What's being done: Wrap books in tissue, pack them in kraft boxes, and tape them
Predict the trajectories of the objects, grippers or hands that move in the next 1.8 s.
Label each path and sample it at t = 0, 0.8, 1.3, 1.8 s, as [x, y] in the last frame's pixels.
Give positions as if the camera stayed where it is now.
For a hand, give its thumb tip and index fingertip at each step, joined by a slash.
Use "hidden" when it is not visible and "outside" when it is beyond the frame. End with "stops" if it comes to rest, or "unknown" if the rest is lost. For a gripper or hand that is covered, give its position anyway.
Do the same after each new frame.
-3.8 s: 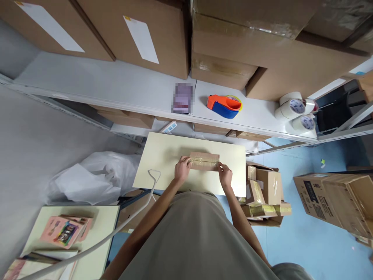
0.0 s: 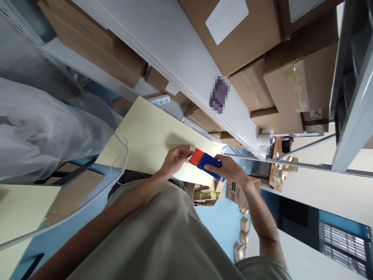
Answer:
small kraft cardboard box: [194, 151] [192, 156] [188, 157] [192, 156]
orange and blue tape dispenser: [206, 163] [206, 156] [201, 158] [204, 159]
left hand: [194, 151]/[189, 154] [184, 148]/[182, 151] [182, 154]/[179, 150] [190, 157]/[194, 150]
right hand: [205, 167]/[214, 168] [199, 155]/[212, 161] [194, 156]/[207, 160] [197, 159]/[209, 163]

